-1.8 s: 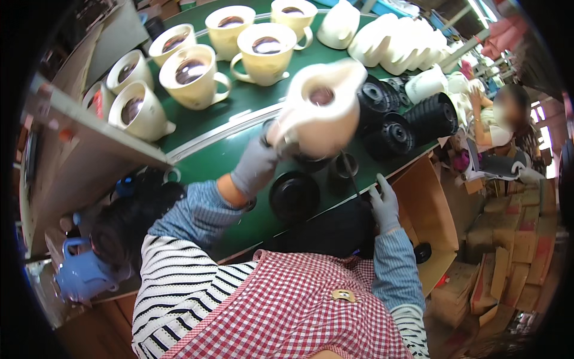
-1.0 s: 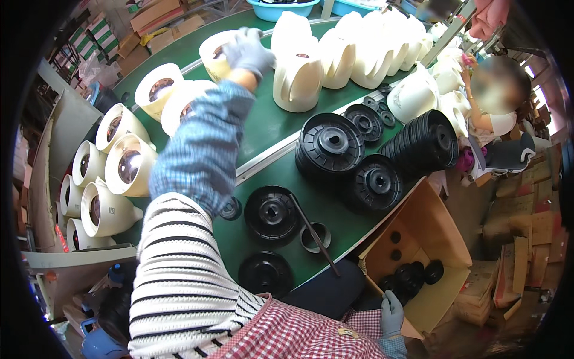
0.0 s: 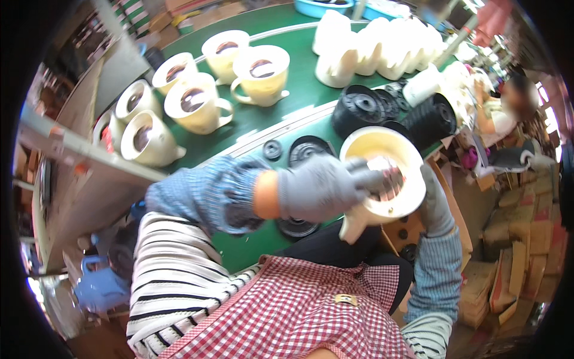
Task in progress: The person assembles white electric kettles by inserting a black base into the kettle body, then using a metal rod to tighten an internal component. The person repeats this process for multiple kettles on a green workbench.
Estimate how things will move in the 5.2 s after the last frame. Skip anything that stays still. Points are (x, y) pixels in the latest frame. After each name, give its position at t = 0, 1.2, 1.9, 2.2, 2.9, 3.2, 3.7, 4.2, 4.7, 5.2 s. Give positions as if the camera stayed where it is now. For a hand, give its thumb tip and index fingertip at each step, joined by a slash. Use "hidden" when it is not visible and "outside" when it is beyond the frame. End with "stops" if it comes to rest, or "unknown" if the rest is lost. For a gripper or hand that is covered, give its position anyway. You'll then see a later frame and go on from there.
white kettle: (381, 178) hidden hidden hidden hidden (332, 243) (346, 256) (357, 253) (359, 259) (366, 270)
black round kettle base: (397, 128) (393, 139) (360, 284) (352, 302) (392, 294) (390, 286) (397, 288) (408, 287) (405, 293) (409, 306)
right hand: (425, 170)/(406, 159) (404, 143)/(408, 138) (367, 310)/(360, 284) (346, 325)/(343, 281) (367, 318)/(403, 252) (363, 309)/(398, 250) (383, 305)/(408, 248) (419, 276)/(411, 235) (388, 275)/(413, 251) (388, 309)/(422, 270)

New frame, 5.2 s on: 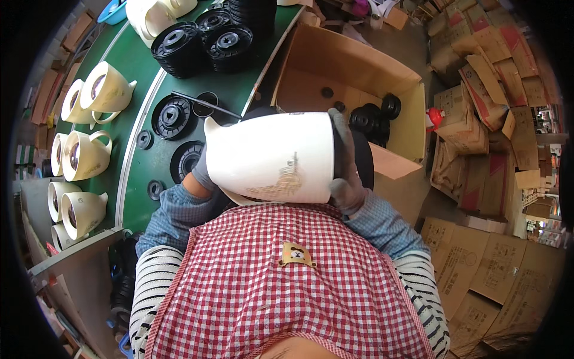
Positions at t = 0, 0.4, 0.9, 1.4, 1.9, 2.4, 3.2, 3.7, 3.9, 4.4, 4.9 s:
white kettle: (273, 158) (297, 160) (315, 167) (312, 172) (312, 169) (325, 149) (309, 166) (308, 163) (307, 165) (304, 162) (310, 143)
black round kettle base: (338, 157) hidden hidden hidden hidden hidden (332, 145) (330, 142) (330, 144) (325, 146) (325, 134)
metal rod tool with cylindrical socket: (205, 104) (205, 104) (205, 104) (205, 104) (205, 104) (205, 104) (205, 104) (205, 104) (205, 104) (205, 104) (216, 97)
left hand: (238, 139)/(241, 122) (287, 137)/(290, 116) (301, 200)/(315, 163) (305, 199)/(309, 176) (279, 194)/(271, 154) (279, 150)/(302, 150) (163, 260)/(146, 256) (187, 267)/(160, 277) (184, 268)/(158, 275) (177, 254)/(155, 252) (200, 99)/(201, 94)
right hand: (327, 180)/(337, 110) (343, 124)/(343, 100) (320, 205)/(326, 161) (319, 199)/(322, 181) (324, 205)/(327, 133) (353, 203)/(362, 163) (347, 138)/(336, 128) (344, 135)/(333, 124) (346, 138)/(335, 126) (338, 145)/(330, 130) (344, 120)/(342, 90)

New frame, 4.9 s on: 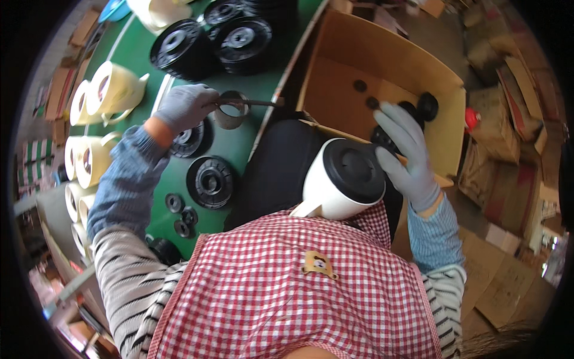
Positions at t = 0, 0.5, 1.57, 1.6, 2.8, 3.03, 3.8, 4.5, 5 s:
white kettle: (336, 184) (351, 182) (351, 182) (351, 182) (351, 182) (351, 182) (351, 182) (351, 182) (360, 169)
black round kettle base: (354, 171) (349, 173) (349, 173) (349, 173) (349, 173) (349, 173) (349, 173) (349, 173) (366, 175)
metal rod tool with cylindrical socket: (231, 108) (363, 155) (377, 151) (370, 147) (375, 151) (366, 147) (367, 147) (372, 134) (381, 145)
left hand: (213, 108)/(214, 102) (338, 143)/(343, 130) (321, 118)/(327, 112) (333, 134)/(337, 126) (329, 168)/(346, 150) (320, 134)/(325, 126) (355, 124)/(341, 127) (400, 227)/(396, 210) (356, 198)/(341, 185)
right hand: (379, 151)/(380, 115) (384, 166)/(373, 144) (432, 132)/(360, 106) (433, 130)/(358, 107) (385, 147)/(364, 130) (381, 156)/(368, 140) (379, 199)/(353, 146) (398, 112)/(348, 102) (367, 141)/(373, 145)

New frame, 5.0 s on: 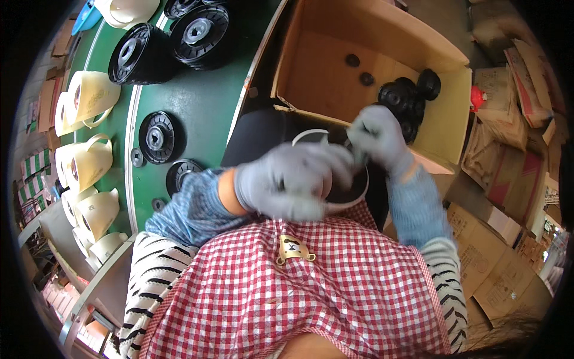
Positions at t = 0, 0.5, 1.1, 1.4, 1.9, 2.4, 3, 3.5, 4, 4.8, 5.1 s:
white kettle: (330, 178) (313, 164) (71, 62) hidden (114, 21) (105, 29) stops
white kettle: (93, 95) (93, 95) (93, 95) (93, 95) (93, 95) (94, 85) (184, 162) (183, 168) (170, 174) (164, 174) (171, 158)
black round kettle base: (341, 180) (327, 114) hidden hidden hidden hidden hidden hidden hidden hidden hidden
black round kettle base: (199, 31) (199, 31) (199, 31) (199, 31) (199, 31) (199, 31) (199, 31) (199, 31) (199, 31) (258, 226) (281, 241)
metal rod tool with cylindrical socket: (352, 154) (362, 83) (207, 91) (200, 95) stops
left hand: (315, 221)/(302, 202) (272, 188)/(278, 179) (73, 108)/(74, 98) (80, 24)/(78, 35) (118, 23)/(117, 33) (101, 93)/(92, 84) (175, 200)/(149, 181) (198, 159)/(216, 134) (161, 169)/(170, 144) (153, 177)/(158, 152) (162, 181)/(169, 157)
right hand: (348, 135)/(357, 138) (384, 83)/(386, 96) (234, 87)/(242, 75) (347, 109)/(342, 102) (356, 139)/(350, 128) (300, 138)/(291, 126) (206, 120)/(197, 93) (162, 176)/(158, 132) (217, 26)/(244, 6) (294, 214)/(279, 194) (291, 272)/(260, 230)

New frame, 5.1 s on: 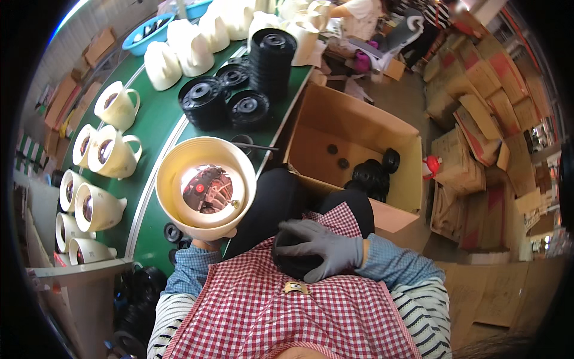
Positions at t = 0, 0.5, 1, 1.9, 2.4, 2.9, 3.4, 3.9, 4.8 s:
white kettle: (205, 188) (238, 185) (261, 215) (271, 211) (285, 221) (294, 217) (321, 229) (334, 225) (352, 214)
black round kettle base: (298, 253) (319, 248) (313, 211) (329, 207) (342, 223) (355, 220) hidden hidden hidden
left hand: (193, 204)/(206, 186) (218, 198)/(235, 178) (257, 204)/(275, 187) (245, 205)/(252, 178) (258, 210)/(263, 184) (248, 208)/(255, 184) (309, 213)/(314, 190) (317, 248)/(331, 222) (313, 235)/(329, 193)
right hand: (308, 281)/(279, 248) (331, 249)/(294, 222) (328, 255)/(315, 178) (329, 233)/(326, 171) (329, 256)/(335, 190) (364, 225)/(346, 179) (355, 213)/(346, 182) (331, 254)/(337, 221) (338, 221)/(339, 191)

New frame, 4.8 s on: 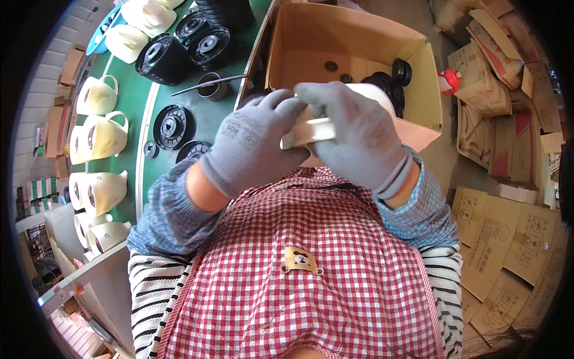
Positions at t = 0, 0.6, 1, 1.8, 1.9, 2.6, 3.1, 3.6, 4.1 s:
white kettle: (336, 121) (310, 148) (291, 149) (311, 118) (307, 120) (300, 129) (313, 131) (316, 145) (314, 147)
black round kettle base: hidden (338, 119) (293, 127) (313, 114) (307, 118) (303, 124) (342, 126) hidden hidden
left hand: (296, 158)/(305, 102) (283, 181)/(283, 154) (280, 103)/(293, 90) (323, 98)/(337, 97) (331, 97)/(334, 99) (343, 97)/(334, 99) (243, 123)/(254, 151) (286, 175)/(277, 145) (288, 182)/(278, 154)
right hand: (321, 134)/(307, 91) (339, 140)/(335, 101) (288, 157)/(271, 132) (342, 138)/(299, 106) (317, 146)/(278, 118) (302, 137)/(275, 95) (358, 98)/(339, 81) (331, 183)/(330, 108) (362, 142)/(360, 96)

